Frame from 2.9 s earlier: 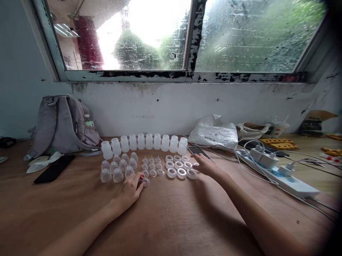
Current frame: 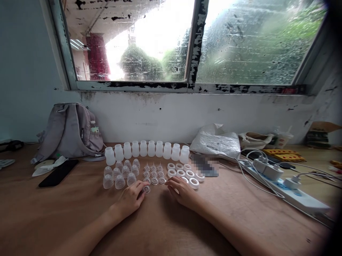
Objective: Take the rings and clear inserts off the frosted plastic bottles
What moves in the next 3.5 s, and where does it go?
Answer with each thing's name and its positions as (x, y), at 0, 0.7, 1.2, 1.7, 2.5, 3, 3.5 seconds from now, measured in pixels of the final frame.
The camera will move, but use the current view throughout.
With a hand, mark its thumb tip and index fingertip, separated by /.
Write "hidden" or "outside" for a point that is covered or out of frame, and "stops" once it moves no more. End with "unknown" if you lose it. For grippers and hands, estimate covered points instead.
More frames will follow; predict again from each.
clear silicone nipple insert: (146, 189) (147, 189) (149, 193) (152, 196) (152, 197) (157, 193) (163, 191)
white plastic bottle ring: hidden (166, 187) (158, 192) (152, 195) (152, 196) (157, 191) (164, 189)
left hand: (144, 192)/(151, 186) (145, 193)/(147, 190) (149, 195)/(152, 193) (145, 189)/(147, 186) (149, 194)/(150, 193) (156, 185)/(156, 188) (159, 189)/(161, 188)
right hand: (170, 186)/(165, 186) (169, 191)/(167, 189) (165, 199)/(159, 190) (158, 202)/(152, 188) (156, 205)/(152, 189) (162, 197)/(157, 186) (165, 188)/(165, 187)

